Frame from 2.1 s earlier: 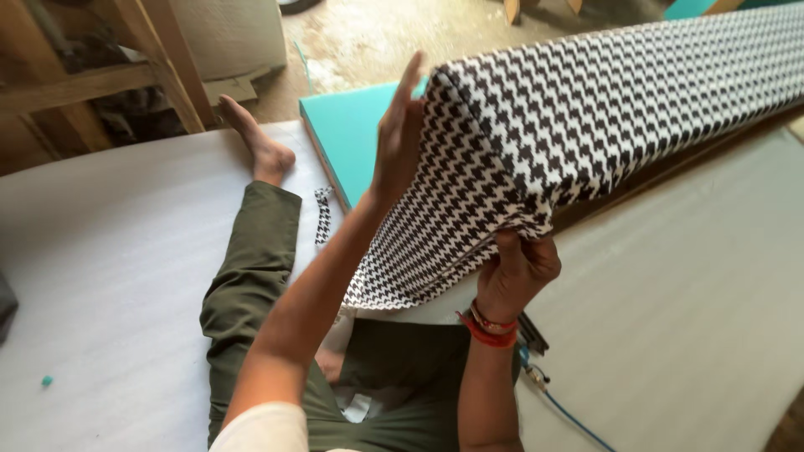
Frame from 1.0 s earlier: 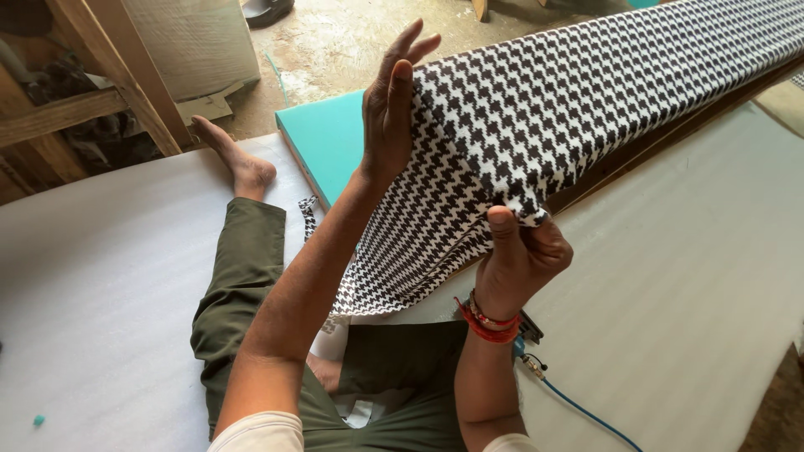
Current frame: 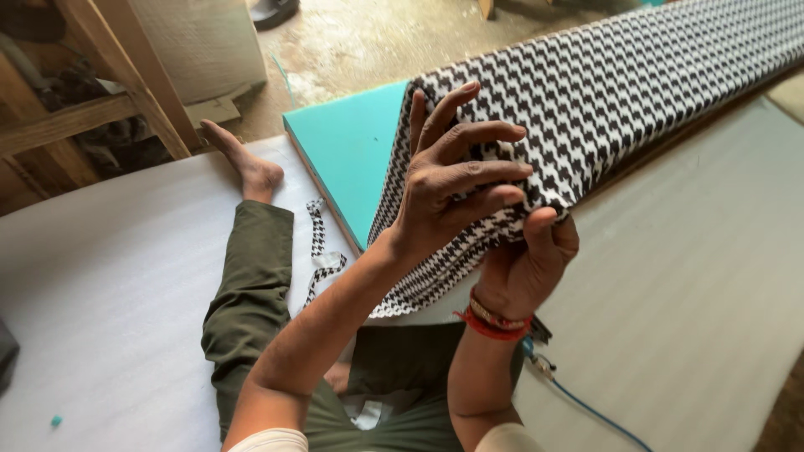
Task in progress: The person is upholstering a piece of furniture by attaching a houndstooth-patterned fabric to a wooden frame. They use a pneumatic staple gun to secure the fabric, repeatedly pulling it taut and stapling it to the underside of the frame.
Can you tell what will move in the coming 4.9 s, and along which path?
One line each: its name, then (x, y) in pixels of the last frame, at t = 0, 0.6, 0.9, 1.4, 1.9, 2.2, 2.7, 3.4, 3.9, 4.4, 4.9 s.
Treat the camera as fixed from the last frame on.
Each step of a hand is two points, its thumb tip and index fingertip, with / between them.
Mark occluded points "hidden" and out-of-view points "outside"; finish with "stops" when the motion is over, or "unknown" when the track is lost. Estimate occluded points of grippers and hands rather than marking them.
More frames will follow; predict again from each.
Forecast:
houndstooth fabric cover: (540, 126) (550, 119) (523, 132) (519, 132) (548, 124) (541, 115) (547, 129) (544, 128) (537, 129) (539, 121) (541, 120)
left hand: (515, 202)/(522, 169) (512, 168)/(526, 140) (426, 58)/(465, 55) (438, 68)/(470, 75) (480, 140)/(517, 116) (511, 175)/(545, 150) (502, 227)/(524, 165) (492, 224)/(518, 166) (502, 220)/(518, 165) (507, 178)/(515, 170) (518, 187)/(522, 182)
right hand: (557, 211)/(532, 222) (537, 194)/(530, 230) (549, 200)/(560, 223) (540, 198)/(518, 241) (530, 208)/(511, 257) (517, 226)/(518, 224) (515, 230)/(519, 217) (495, 239)/(517, 226) (511, 204)/(520, 201) (517, 193)/(517, 198) (514, 190)/(524, 193)

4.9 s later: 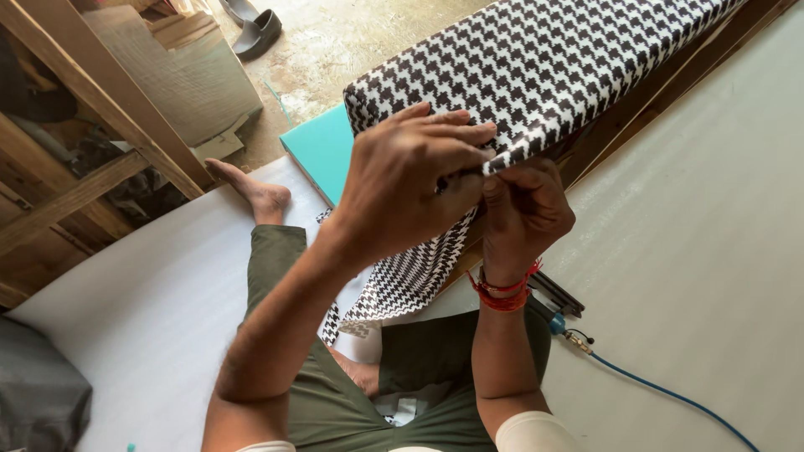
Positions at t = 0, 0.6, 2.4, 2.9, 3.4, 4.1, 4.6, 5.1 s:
houndstooth fabric cover: (496, 94) (478, 119) (551, 160) (480, 168) (481, 133) (511, 96) (512, 94) (531, 78)
blue pneumatic staple gun: (549, 295) (549, 295) (549, 295) (549, 295) (549, 295) (549, 295) (549, 295) (527, 288)
left hand: (481, 169)/(487, 162) (362, 74)/(324, 36) unknown
right hand: (489, 172)/(501, 173) (517, 178)/(524, 178) (582, 164)/(590, 177) (532, 159)/(535, 152) (520, 161)/(523, 164) (514, 164)/(522, 154) (535, 201)/(537, 197) (527, 304)/(542, 279)

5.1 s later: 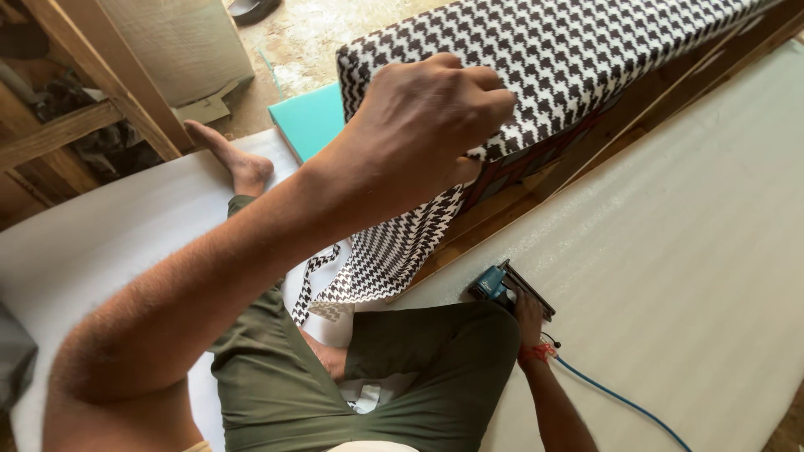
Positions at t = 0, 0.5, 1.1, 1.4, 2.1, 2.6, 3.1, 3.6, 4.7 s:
houndstooth fabric cover: (521, 69) (491, 68) (529, 58) (565, 54) (580, 53) (450, 128) (441, 118) (431, 118) (405, 179)
blue pneumatic staple gun: (502, 286) (502, 287) (607, 273) (541, 267) (546, 247) (492, 263) (505, 312) stops
left hand: (479, 151)/(482, 119) (466, 145)/(449, 154) (481, 128)/(464, 117) (486, 138)/(487, 117) (503, 122)/(494, 120) (427, 214)/(395, 149) (451, 242)/(409, 206) (450, 238)/(411, 204) (430, 242)/(369, 172)
right hand: (501, 301)/(518, 279) (486, 298)/(502, 281) (560, 296)/(569, 279) (493, 276)/(510, 250) (498, 245)/(502, 242) (497, 274)/(502, 253) (486, 227)/(490, 210) (465, 195)/(471, 189) (487, 188)/(490, 200)

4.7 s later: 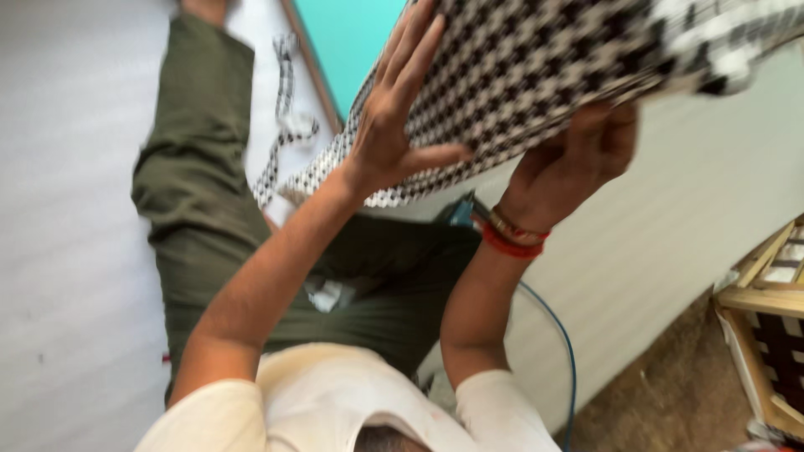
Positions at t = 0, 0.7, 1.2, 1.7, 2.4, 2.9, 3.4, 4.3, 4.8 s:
houndstooth fabric cover: (528, 63) outside outside outside outside outside outside (534, 18) (528, 11)
blue pneumatic staple gun: (467, 212) (467, 212) (467, 212) (471, 211) (573, 178) (582, 205) (586, 203) (498, 244) (475, 257)
left hand: (472, 155)/(434, 34) outside (583, 99)/outside (578, 89)/outside (575, 86)/(562, 14) (559, 110)/outside (560, 112)/(561, 2) (538, 170)/(546, 142) (582, 159)/(579, 138)
right hand: (595, 109)/(582, 125) (567, 100)/(565, 107) (570, 104)/(559, 106) (477, 221)/(493, 205) (537, 193)/(546, 187) (584, 173)/(602, 149) (595, 173)/(615, 157) (492, 251)/(495, 230) (487, 263)/(486, 230)

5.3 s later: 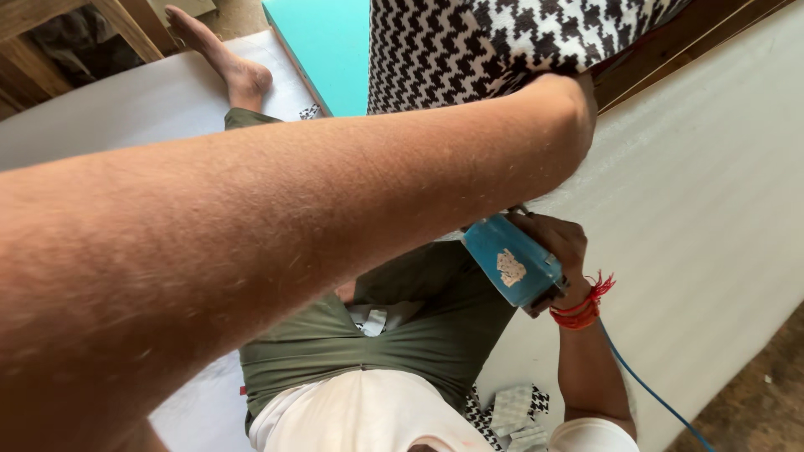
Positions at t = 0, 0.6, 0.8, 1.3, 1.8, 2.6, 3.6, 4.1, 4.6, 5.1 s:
houndstooth fabric cover: (484, 44) (490, 46) (491, 48) (479, 67) (465, 145) (472, 158) (459, 158) (448, 193) (470, 147) (524, 139)
blue pneumatic staple gun: (511, 257) (538, 237) (539, 235) (539, 235) (533, 241) (517, 241) stops
left hand: (584, 146)/(581, 127) (579, 145)/(577, 128) (575, 148)/(573, 131) (568, 166)/(567, 148) (410, 236)/(389, 198) (404, 228)/(406, 225) (391, 221)/(391, 217) (387, 230)/(386, 229) (393, 232)/(393, 234) (407, 237)/(405, 239)
right hand: (504, 252)/(515, 215) (542, 193)/(547, 175) (546, 184)/(548, 166) (542, 221)/(545, 206) (534, 256)/(535, 243) (436, 218)/(442, 215) (430, 219)/(438, 215) (418, 220)/(427, 217) (433, 223)/(439, 219) (450, 234)/(454, 230)

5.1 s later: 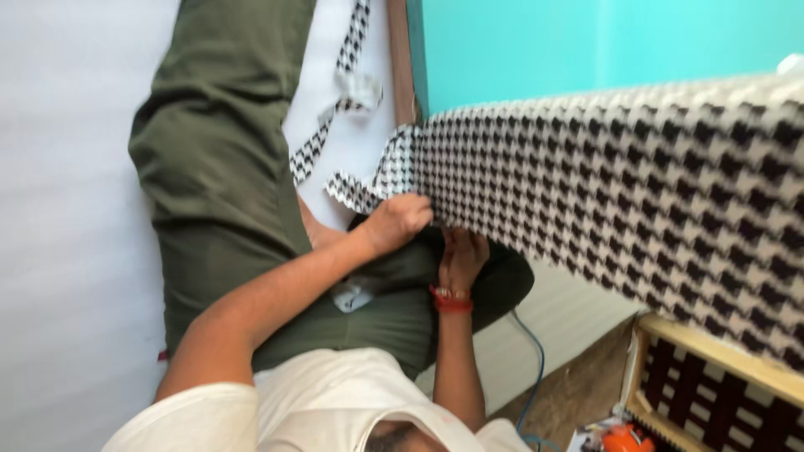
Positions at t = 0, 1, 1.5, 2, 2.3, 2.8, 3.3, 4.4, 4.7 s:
houndstooth fabric cover: (603, 195) (616, 207) (597, 208) (623, 207) (596, 204) (555, 206) (542, 203) (561, 191) (555, 187)
left hand: (423, 217)/(420, 220) (565, 118)/(573, 109) (523, 160)/(542, 86) (570, 109)/(587, 102) (521, 191)/(529, 99) (430, 230)/(436, 203) (425, 221)/(429, 218) (446, 222)/(437, 215) (447, 223)/(439, 218)
right hand: (460, 226)/(466, 226) (464, 251)/(474, 248) (481, 250)/(475, 244) (464, 237)/(478, 225) (457, 233)/(469, 223) (457, 225)/(460, 227) (457, 223)/(460, 219) (447, 209)/(446, 207) (446, 212)/(446, 208)

